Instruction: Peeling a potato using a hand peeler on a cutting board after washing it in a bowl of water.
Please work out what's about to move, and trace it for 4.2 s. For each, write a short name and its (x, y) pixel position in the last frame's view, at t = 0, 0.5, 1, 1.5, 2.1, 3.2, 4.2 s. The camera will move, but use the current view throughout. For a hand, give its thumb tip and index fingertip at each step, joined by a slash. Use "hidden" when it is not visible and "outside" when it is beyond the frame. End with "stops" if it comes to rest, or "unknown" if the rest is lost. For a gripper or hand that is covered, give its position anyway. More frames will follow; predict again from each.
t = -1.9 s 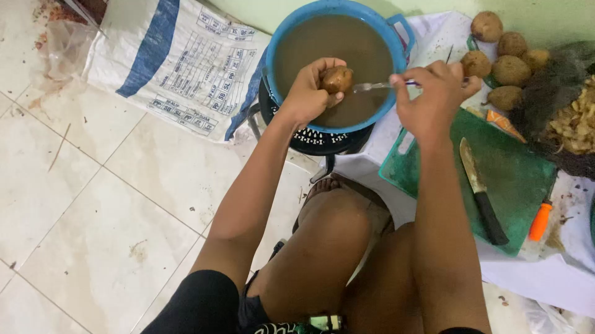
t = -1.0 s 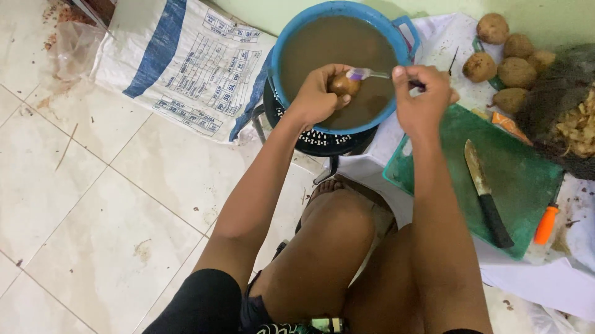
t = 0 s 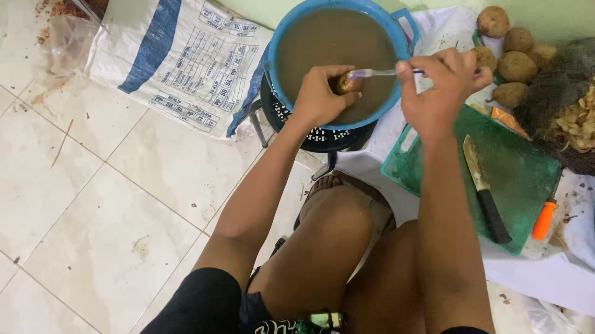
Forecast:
purple and clear toothbrush: (405, 71) (396, 82) (405, 76) (393, 85) (409, 74) (409, 86) (403, 80)
left hand: (358, 96)/(356, 70) (354, 98)/(356, 68) (351, 99)/(355, 71) (350, 97)/(352, 67) (350, 99)/(350, 71) (346, 92)/(348, 63) (348, 98)/(348, 71)
right hand: (398, 61)/(403, 67) (374, 73)/(383, 75) (398, 66)/(403, 70) (371, 80)/(378, 85) (408, 64)/(410, 73) (392, 78)/(400, 84) (397, 70)/(399, 75)

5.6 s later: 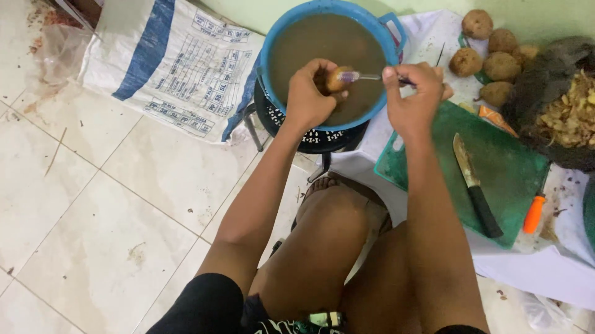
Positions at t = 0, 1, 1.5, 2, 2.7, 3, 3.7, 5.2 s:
purple and clear toothbrush: (388, 78) (396, 79) (376, 86) (389, 78) (392, 75) (382, 77) (392, 74) (395, 94)
left hand: (345, 95)/(336, 72) (343, 96)/(336, 64) (342, 97)/(339, 66) (341, 94)/(338, 66) (341, 94)/(340, 66) (339, 95)/(340, 65) (338, 94)/(340, 65) (340, 90)/(334, 56)
right hand: (386, 69)/(386, 78) (398, 71)/(399, 80) (366, 77)/(372, 78) (386, 70)/(391, 73) (388, 65)/(395, 70) (378, 69)/(380, 72) (395, 67)/(396, 70) (380, 89)/(388, 90)

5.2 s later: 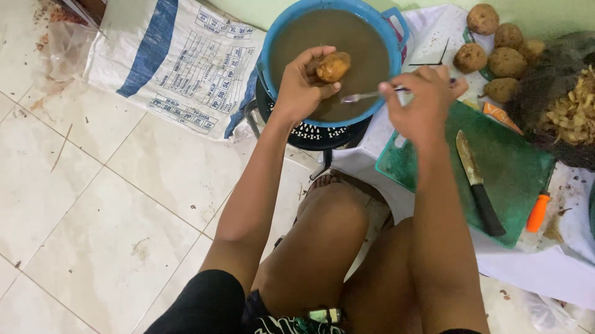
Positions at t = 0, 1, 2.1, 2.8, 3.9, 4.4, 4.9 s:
wet brown potato: (333, 67) (335, 76) (336, 78) (338, 79) (335, 75) stops
purple and clear toothbrush: (397, 90) (400, 73) (399, 71) (390, 77) (389, 72) (375, 79) (394, 71)
left hand: (341, 86)/(335, 51) (344, 95)/(340, 64) stops
right hand: (381, 85)/(389, 86) (397, 64)/(401, 69) (392, 65)/(396, 66) (382, 69)/(385, 72) (381, 61)/(383, 68) (361, 71)/(367, 73) (393, 61)/(395, 68)

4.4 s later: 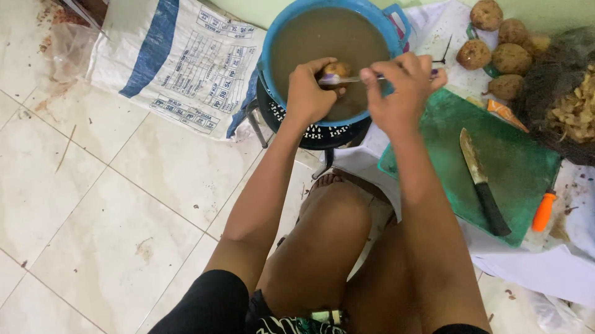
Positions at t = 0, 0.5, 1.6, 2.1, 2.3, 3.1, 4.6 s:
wet brown potato: (337, 72) (335, 74) (333, 65) (330, 67) (331, 67) (332, 62) (338, 72)
purple and clear toothbrush: (377, 77) (395, 68) (372, 74) (382, 68) (387, 62) (370, 74) (406, 73)
right hand: (362, 69)/(368, 71) (394, 58)/(397, 66) (375, 65)/(374, 74) (389, 60)/(384, 65) (396, 55)/(394, 58) (375, 67)/(374, 74) (411, 64)/(409, 71)

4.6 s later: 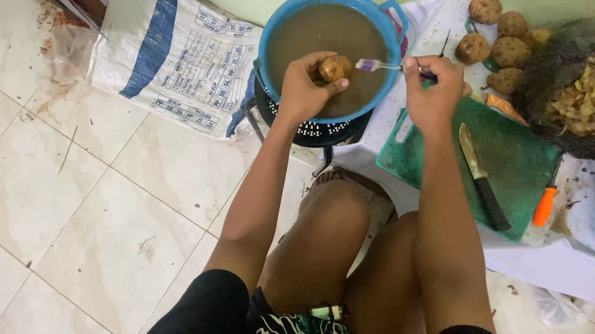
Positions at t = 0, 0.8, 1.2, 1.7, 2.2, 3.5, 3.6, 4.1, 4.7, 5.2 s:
wet brown potato: (335, 69) (333, 71) (334, 72) (335, 76) (334, 75) (322, 61) (323, 62) (323, 61) (326, 67) (333, 73)
purple and clear toothbrush: (403, 69) (394, 69) (378, 79) (383, 68) (367, 73) (367, 68) (375, 61) (361, 69) (369, 68) (396, 64)
left hand: (347, 84)/(339, 58) (349, 88)/(341, 65) (348, 84)/(340, 64) (349, 87)/(344, 65) (342, 90)/(336, 63) (332, 75)/(332, 50) (331, 76)/(331, 50) (312, 63)/(330, 54) (317, 70)/(332, 65) (343, 93)/(340, 59)
right hand: (408, 59)/(407, 66) (389, 62)/(394, 65) (355, 71)/(360, 77) (375, 57)/(383, 62) (367, 66)/(369, 69) (371, 62)/(369, 68) (382, 53)/(377, 65) (367, 62)/(364, 70) (377, 60)/(372, 69) (404, 57)/(401, 67)

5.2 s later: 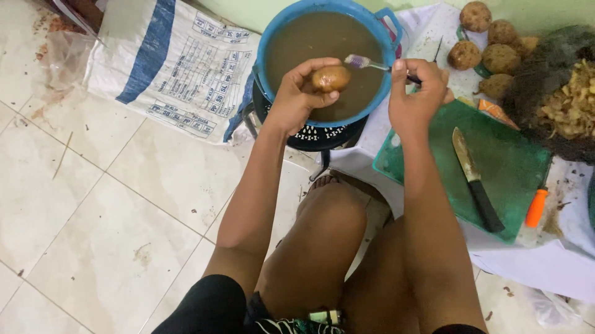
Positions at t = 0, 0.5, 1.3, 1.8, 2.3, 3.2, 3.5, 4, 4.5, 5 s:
purple and clear toothbrush: (390, 70) (389, 85) (363, 85) (386, 72) (368, 85) (376, 83) (398, 72) (365, 80) (392, 76) (396, 75)
left hand: (340, 98)/(337, 65) (337, 93)/(336, 64) (341, 97)/(333, 67) (339, 93)/(330, 65) (339, 89)/(331, 66) (351, 93)/(340, 71) (347, 89)/(338, 68) (336, 86)/(331, 61) (334, 89)/(326, 65) (333, 96)/(308, 46)
right hand: (399, 63)/(395, 72) (365, 81)/(374, 84) (356, 76)/(358, 82) (389, 67)/(389, 73) (362, 77)/(366, 78) (367, 74)/(370, 79) (402, 63)/(401, 68) (369, 72)/(368, 79) (397, 69)/(394, 76) (397, 66)/(399, 72)

